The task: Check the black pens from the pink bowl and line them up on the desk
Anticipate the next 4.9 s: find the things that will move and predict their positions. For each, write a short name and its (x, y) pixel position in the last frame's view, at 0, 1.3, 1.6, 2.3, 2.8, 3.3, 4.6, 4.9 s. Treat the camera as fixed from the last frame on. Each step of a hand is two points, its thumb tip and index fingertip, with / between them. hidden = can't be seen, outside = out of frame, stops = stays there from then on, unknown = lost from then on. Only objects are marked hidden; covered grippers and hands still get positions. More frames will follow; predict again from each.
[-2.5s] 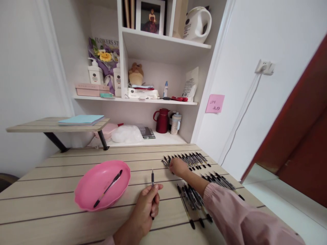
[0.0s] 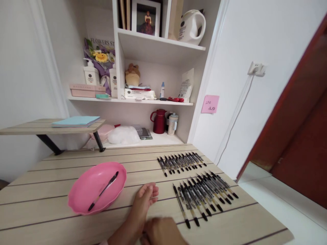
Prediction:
black pen: (104, 191) hidden (165, 218) (172, 226) (175, 236) (168, 236) (166, 237) (162, 231)
clear and black pen cap: (114, 177) hidden (173, 206) (180, 214) (189, 208) (189, 208) (184, 203) (181, 195)

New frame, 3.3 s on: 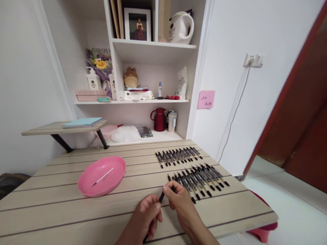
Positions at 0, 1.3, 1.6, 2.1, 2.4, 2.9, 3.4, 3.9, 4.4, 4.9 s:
black pen: (155, 210) (153, 210) (150, 205) (150, 192) (150, 182) (148, 169) (150, 166) (150, 168) stops
clear and black pen cap: (173, 189) (169, 185) (167, 178) (174, 165) (169, 165) (165, 160) (162, 159) (157, 159) (156, 156) (154, 158)
left hand: (162, 202)/(162, 205) (157, 196)/(160, 202) (154, 190)/(158, 195) (153, 183)/(155, 185) (152, 177)/(150, 174) (151, 164)/(150, 163) (152, 161)/(151, 159) (156, 164)/(156, 159) (157, 156)/(155, 157) (154, 156)/(155, 157)
right hand: (165, 185)/(169, 193) (161, 184)/(161, 188) (158, 177)/(159, 179) (167, 160)/(167, 159) (162, 161)/(162, 160) (160, 160)/(161, 158) (158, 157)/(159, 155) (157, 151)/(159, 148) (159, 158)/(160, 157) (155, 163)/(156, 163)

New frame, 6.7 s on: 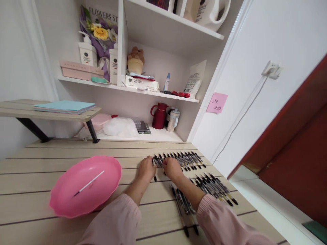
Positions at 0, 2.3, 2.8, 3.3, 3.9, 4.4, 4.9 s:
black pen: (154, 169) (156, 162) stops
black pen: (225, 191) (225, 191) (225, 191) (228, 191) (204, 202) (185, 205) (185, 212)
left hand: (154, 166)/(153, 161) (80, 208)/(73, 194) unknown
right hand: (166, 166)/(164, 167) outside (239, 230)/(232, 233) (236, 199)/(237, 203) (211, 212)/(212, 218) (235, 190)/(235, 191) (235, 193)/(232, 195)

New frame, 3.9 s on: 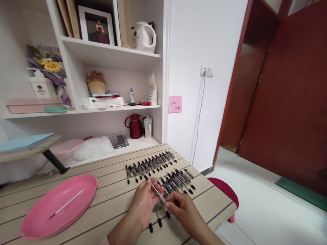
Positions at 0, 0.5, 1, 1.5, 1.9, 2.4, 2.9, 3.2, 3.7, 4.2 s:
black pen: (160, 197) (142, 207) (142, 213) (146, 217) (149, 214) (148, 213) (147, 213) stops
left hand: (152, 180)/(155, 179) (146, 187)/(150, 190) (148, 193)/(151, 196) (155, 199)/(159, 205) (158, 204)/(162, 210) (156, 205)/(161, 209) (154, 207)/(159, 210) (153, 207)/(158, 212) (152, 207)/(156, 214) (152, 207)/(157, 212)
right hand: (165, 204)/(168, 209) (197, 177)/(198, 178) (197, 179)/(197, 182) (188, 183)/(190, 183) (160, 183)/(159, 183) (159, 185)/(158, 185) (156, 192)/(156, 194) (155, 193)/(156, 195) (153, 193)/(155, 193) (154, 195)/(153, 189)

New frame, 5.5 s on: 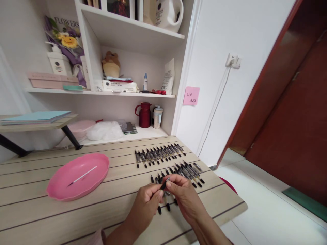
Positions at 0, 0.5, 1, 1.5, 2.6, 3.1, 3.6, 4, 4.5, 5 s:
black pen: (157, 195) (158, 194) (155, 192) (158, 192) (157, 191) (112, 182) (85, 177) (89, 177) stops
black pen: (195, 174) (195, 174) (195, 174) (195, 174) (195, 174) (195, 174) (195, 174) (195, 174) (194, 176) (165, 180)
clear and black pen cap: (198, 167) (198, 167) (198, 165) (176, 165) (165, 181) (120, 173) (90, 168) (91, 165) stops
left hand: (165, 191)/(165, 202) (166, 190)/(165, 205) (161, 187)/(164, 189) (164, 191)/(168, 194) (161, 194)/(162, 188) unknown
right hand: (168, 185)/(166, 181) (168, 179)/(163, 181) (198, 165)/(198, 163) (176, 165)/(175, 162) (161, 182)/(163, 181) (194, 193)/(193, 196) (208, 180)/(208, 182) (202, 171)/(201, 173) (204, 182)/(204, 184) (173, 197)/(176, 200)

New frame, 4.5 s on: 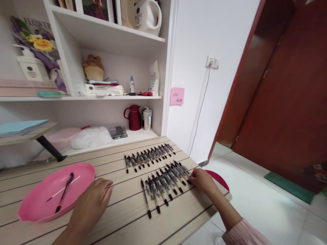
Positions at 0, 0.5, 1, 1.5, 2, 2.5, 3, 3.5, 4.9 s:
black pen: (183, 175) (152, 184) (137, 198) (141, 200) (148, 206) stops
left hand: (112, 188)/(113, 187) (152, 184)/(153, 179) (143, 192)/(145, 201) (146, 196)/(148, 204) (153, 205)/(157, 212) stops
right hand: (193, 179)/(193, 182) (161, 200)/(164, 203) (191, 170)/(191, 174) (195, 175)/(195, 177) (169, 175)/(168, 174) (161, 179)/(159, 178) (157, 185)/(156, 185) (155, 186)/(156, 188) (157, 185)/(154, 182)

